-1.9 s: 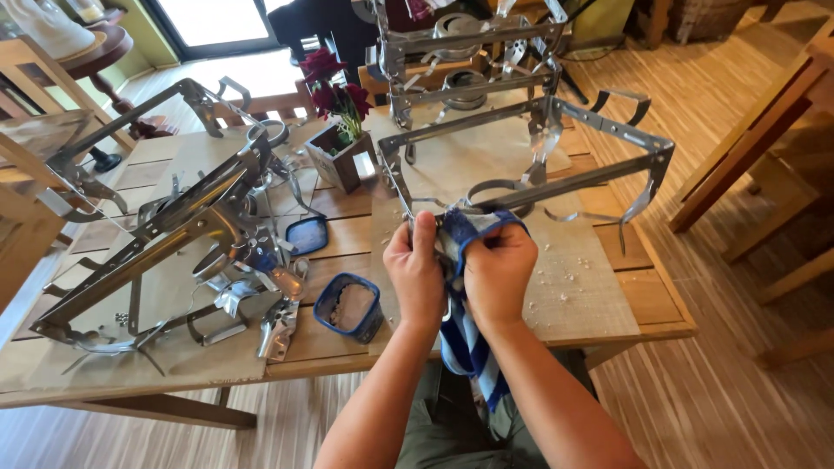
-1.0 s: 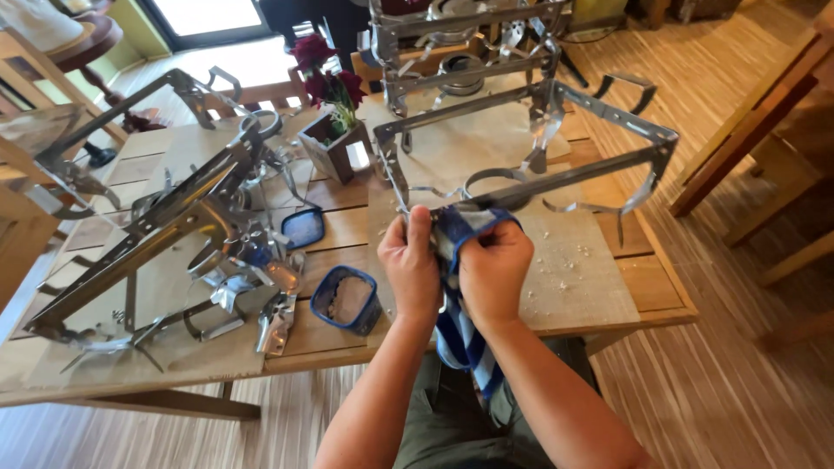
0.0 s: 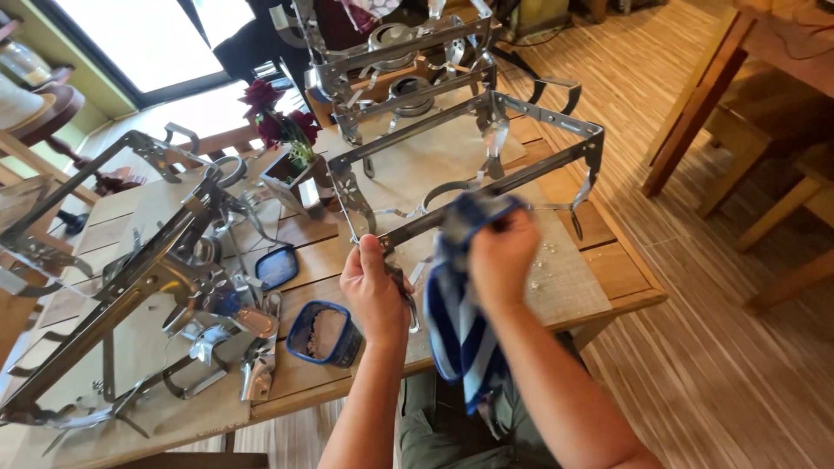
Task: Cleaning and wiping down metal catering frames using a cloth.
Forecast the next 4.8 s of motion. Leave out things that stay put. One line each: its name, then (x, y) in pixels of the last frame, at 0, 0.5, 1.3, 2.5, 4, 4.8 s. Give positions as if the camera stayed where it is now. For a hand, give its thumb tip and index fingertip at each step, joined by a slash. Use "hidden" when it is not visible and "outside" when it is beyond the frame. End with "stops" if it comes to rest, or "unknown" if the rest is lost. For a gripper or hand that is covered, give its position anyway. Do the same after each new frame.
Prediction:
steel chafing dish frame: (467, 177) (476, 174) (486, 180) (485, 183) (473, 191) (485, 189)
blue and grey striped cloth: (459, 287) (447, 268) (479, 271) (498, 259) (506, 269) (451, 257)
left hand: (366, 237)/(385, 252) (371, 232)/(391, 247) (372, 233)/(389, 255) (378, 235)/(396, 251) (377, 254)/(396, 271) (383, 249)/(397, 272)
right hand: (470, 202)/(477, 201) (447, 230)/(452, 220) (482, 201)/(483, 204) (507, 192)/(518, 186) (518, 203)/(523, 198) (429, 242)/(434, 233)

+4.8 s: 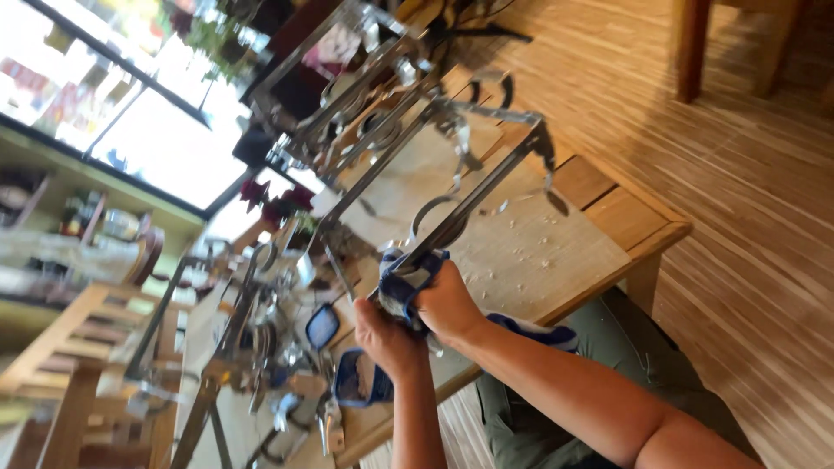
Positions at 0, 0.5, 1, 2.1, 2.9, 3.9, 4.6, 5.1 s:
steel chafing dish frame: (430, 202) (427, 212) (430, 212) (429, 211) (421, 214) (420, 214) (415, 198) (410, 199)
blue and grey striped cloth: (414, 284) (483, 263) (424, 294) (414, 309) (471, 226) (482, 215) (374, 292) (474, 258)
left hand: (358, 299)/(383, 312) (354, 314)/(382, 320) (352, 325)/(380, 328) (359, 321)/(387, 324) (340, 318)/(369, 321) (335, 315)/(367, 316) (317, 295)/(352, 281) (324, 297)/(360, 304)
right hand: (388, 280)/(389, 270) (483, 186)/(486, 181) (403, 277)/(403, 276) (396, 302)/(394, 299) (479, 181)/(477, 181) (494, 160)/(496, 157) (354, 292)/(350, 285) (457, 178)/(453, 171)

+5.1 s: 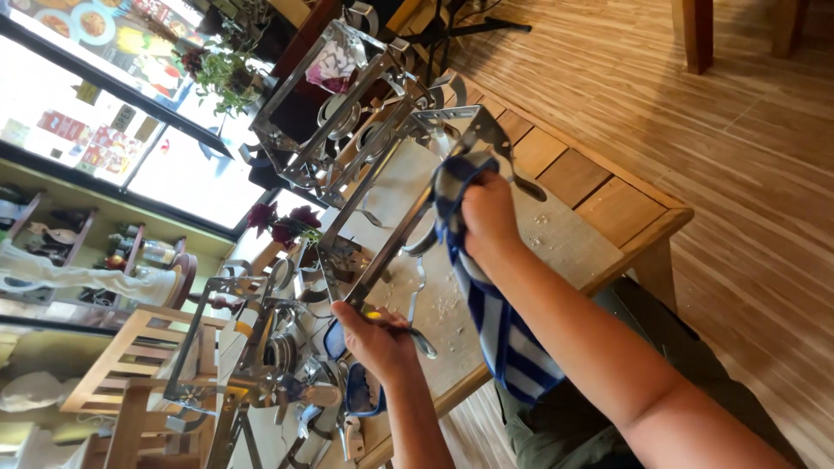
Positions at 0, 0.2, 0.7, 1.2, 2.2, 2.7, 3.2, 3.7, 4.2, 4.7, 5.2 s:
steel chafing dish frame: (407, 208) (405, 214) (412, 216) (408, 214) (386, 230) (377, 230) (388, 220) (391, 223) (360, 240) (378, 244) (380, 242)
blue and grey striped cloth: (476, 261) (448, 243) (429, 268) (470, 220) (417, 328) (412, 332) (410, 337) (421, 329) (458, 332) (455, 372) (444, 363)
left hand: (332, 314)/(369, 317) (335, 314)/(366, 317) (338, 320)/(371, 322) (347, 328)/(379, 328) (368, 342)/(374, 333) (367, 338)/(377, 339) (370, 343)/(377, 336) (319, 314)/(344, 312) (290, 373)/(329, 382) (315, 412)/(363, 401) (321, 400)/(364, 392)
right hand: (450, 182)/(445, 177) (438, 191)/(437, 189) (426, 237)/(420, 223) (474, 170)/(468, 171) (404, 337)/(394, 321) (402, 341)/(390, 324) (407, 346)/(390, 331) (419, 343)/(398, 337) (454, 325)/(451, 324) (438, 363)/(428, 353) (424, 349)/(416, 349)

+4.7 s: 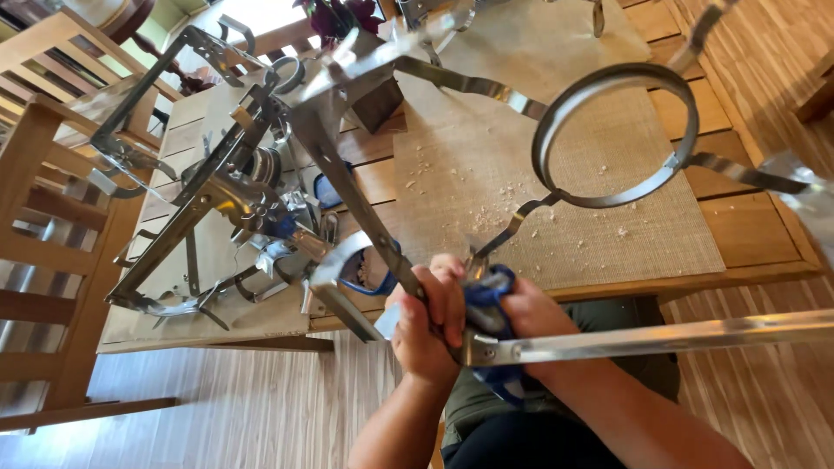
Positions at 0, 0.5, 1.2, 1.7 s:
steel chafing dish frame: (599, 163) (587, 157) (588, 172) (574, 137)
left hand: (391, 302)/(431, 313) (395, 288)/(430, 301) (394, 296)/(424, 304) (402, 262)/(429, 264)
right hand: (481, 301)/(475, 283) (476, 278)/(466, 272) (462, 296)/(456, 293) (482, 257)/(471, 256)

